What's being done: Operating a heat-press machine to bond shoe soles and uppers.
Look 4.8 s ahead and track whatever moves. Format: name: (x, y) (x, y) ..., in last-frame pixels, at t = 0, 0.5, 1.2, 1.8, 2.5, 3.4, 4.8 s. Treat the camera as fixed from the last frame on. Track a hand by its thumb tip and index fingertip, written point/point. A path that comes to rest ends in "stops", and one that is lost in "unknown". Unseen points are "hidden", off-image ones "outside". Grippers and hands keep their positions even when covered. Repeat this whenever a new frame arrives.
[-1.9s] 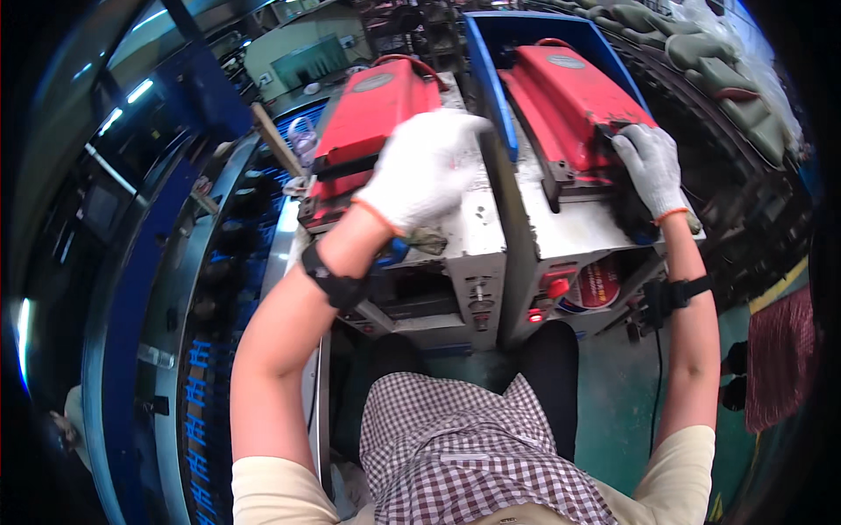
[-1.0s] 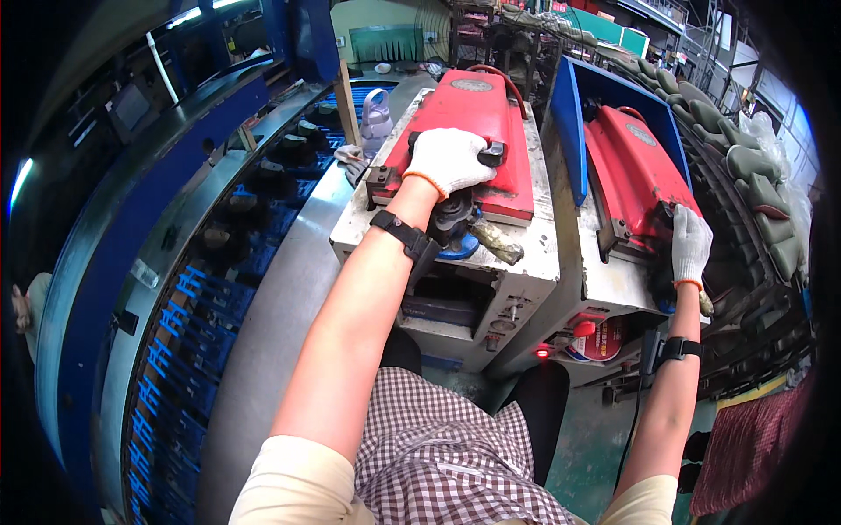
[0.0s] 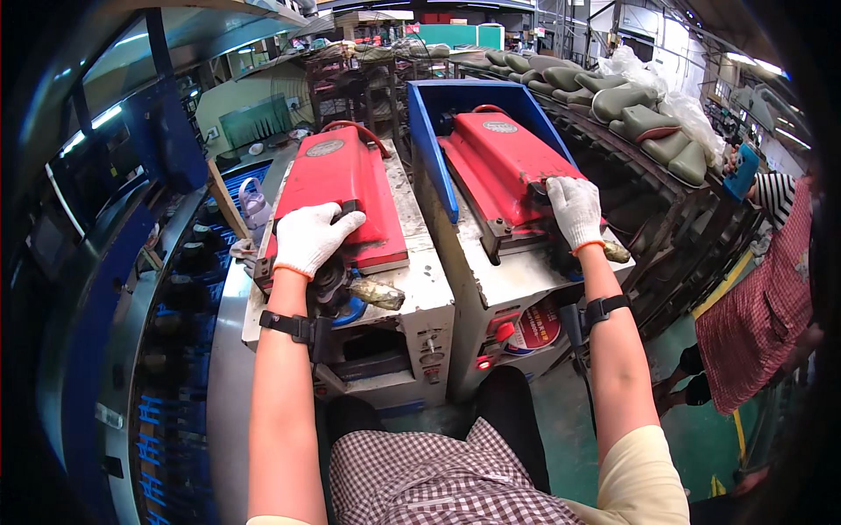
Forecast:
red heat-press lid: (335, 188) (337, 183) (320, 200) (324, 198) (323, 194) (297, 167) (298, 144)
cam latch with tape-wrapped handle: (355, 287) (355, 287) (355, 287) (355, 287) (353, 281) (307, 303) (307, 303)
black shoe on a last: hidden hidden hidden hidden hidden (311, 220) (161, 376)
left hand: (363, 218)/(337, 223) (361, 216)/(338, 223) (366, 227)/(345, 218) (363, 231)/(345, 216) (358, 225)/(342, 221) (290, 108)/(295, 71) (176, 357)/(175, 371)
right hand: (550, 184)/(552, 189) (552, 183)/(553, 186) (561, 176)/(561, 175) (560, 176)/(561, 176) (374, 277)/(360, 264) (312, 224)/(322, 189) (424, 260)/(410, 238)

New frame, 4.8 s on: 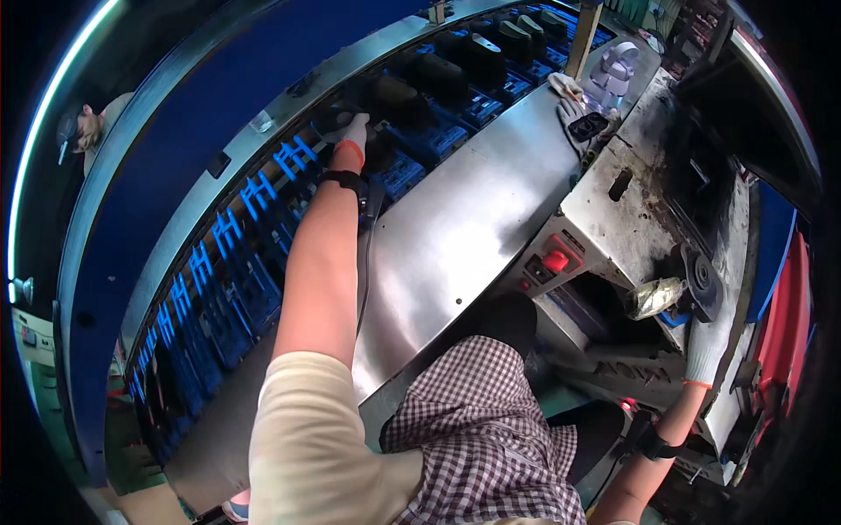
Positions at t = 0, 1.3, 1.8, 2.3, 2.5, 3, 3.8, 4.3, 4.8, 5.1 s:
red heat-press lid: (756, 94) (756, 94) (756, 94) (756, 94) (756, 94) (756, 94) (756, 94) (756, 94) (739, 107) (714, 147)
black shoe on a last: (339, 121) (366, 175) stops
black shoe on a last: hidden hidden hidden (154, 289) (154, 289) (247, 223) (532, 219) (730, 195) (709, 191) (724, 231)
left hand: (371, 111)/(352, 121) (404, 248)/(382, 200) (404, 250)/(384, 200) (404, 251)/(386, 204) (408, 250)/(388, 205) (218, 208)/(236, 234) (398, 193)/(457, 168) unknown
right hand: (701, 298)/(712, 272) (688, 272)/(698, 253) (689, 272)/(699, 253) (690, 272)/(698, 253) (692, 270)/(699, 251) (702, 285)/(709, 264) (704, 272)/(701, 182) (741, 159)/(730, 145) (697, 155)/(702, 143) (663, 345)/(647, 321)

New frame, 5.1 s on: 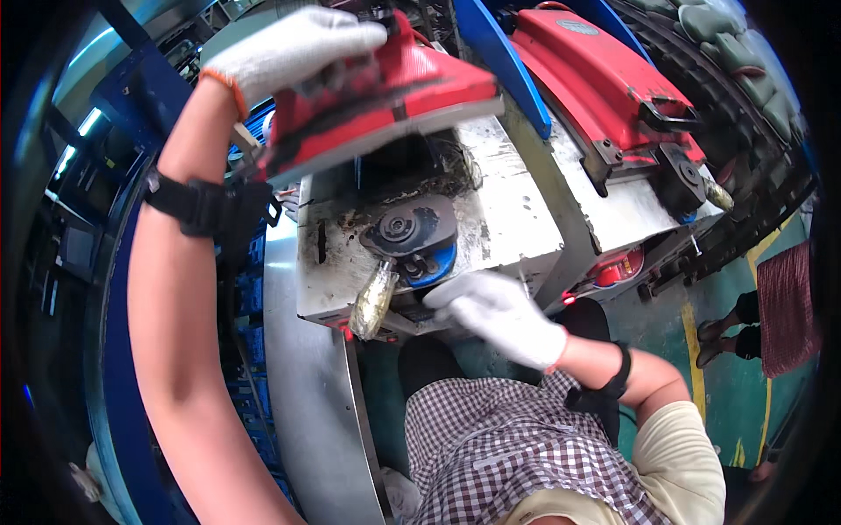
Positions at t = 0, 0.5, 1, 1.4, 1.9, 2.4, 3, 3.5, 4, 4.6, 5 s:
red heat-press lid: (374, 94) (394, 121) (397, 109) (374, 114) stops
red heat-press lid: (598, 79) (598, 79) (598, 79) (598, 79) (611, 33) outside hidden hidden hidden hidden hidden
cam latch with tape-wrapped handle: (389, 260) (402, 266) (414, 221) stops
cam latch with tape-wrapped handle: (698, 184) (698, 184) (691, 183) (679, 197) (677, 196) (677, 196) hidden hidden hidden hidden hidden
black shoe on a last: hidden hidden hidden hidden (603, 95) (627, 107) (228, 520) (212, 400) (211, 378) (212, 402) (212, 402)
left hand: (380, 41)/(361, 63) (416, 162)/(401, 171) (423, 118)/(413, 96) (628, 177)/(635, 125) (646, 15)/outside outside (295, 426)/(289, 380) (210, 378)/(201, 383) (228, 352)/(222, 380) (311, 371)/(278, 360) (304, 367)/(263, 360)
right hand: (446, 302)/(428, 296) (404, 279)/(364, 303) (702, 177)/(699, 163) (686, 238)/(690, 199) (625, 109)/(625, 77) (649, 78)/(634, 92) (364, 416)/(326, 331) (386, 236)/(358, 212) (405, 227)/(384, 197) (444, 226)/(438, 186) (436, 232)/(434, 192)

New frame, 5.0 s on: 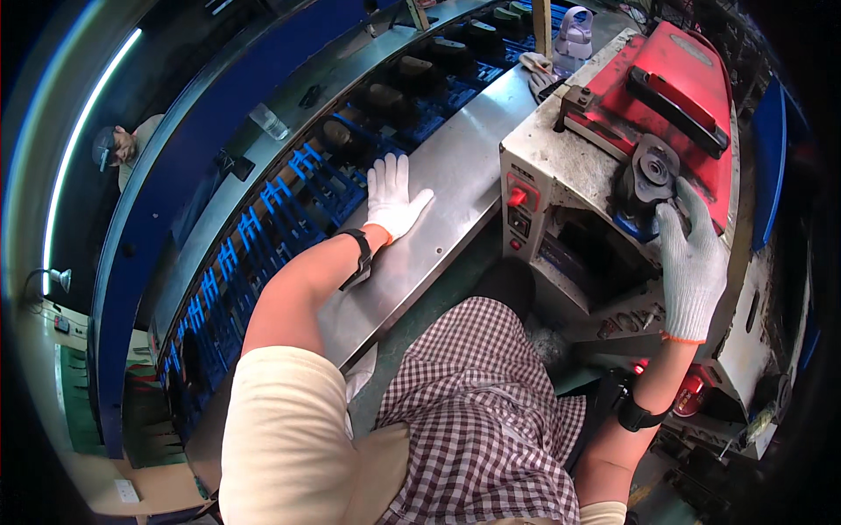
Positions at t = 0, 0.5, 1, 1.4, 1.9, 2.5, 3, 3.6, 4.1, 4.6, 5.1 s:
left hand: (428, 193)/(402, 156) (425, 191)/(396, 155) (425, 191)/(396, 156) (423, 191)/(397, 159) (427, 193)/(406, 167) (424, 192)/(407, 166) (421, 190)/(407, 169) (419, 188)/(407, 170) (396, 207)/(381, 179) (382, 214)/(369, 193) (379, 213)/(367, 193)

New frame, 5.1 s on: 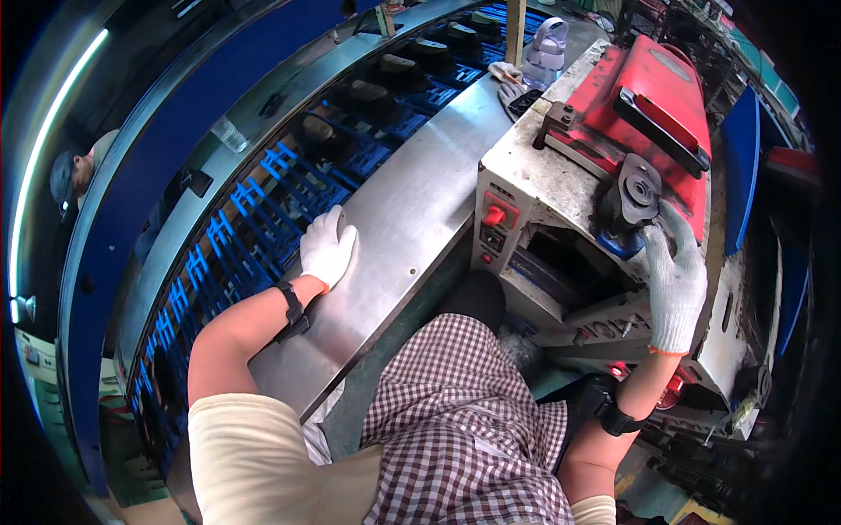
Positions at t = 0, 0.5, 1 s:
left hand: (351, 229)/(338, 208) (351, 229)/(338, 208) (292, 192)/(264, 199)

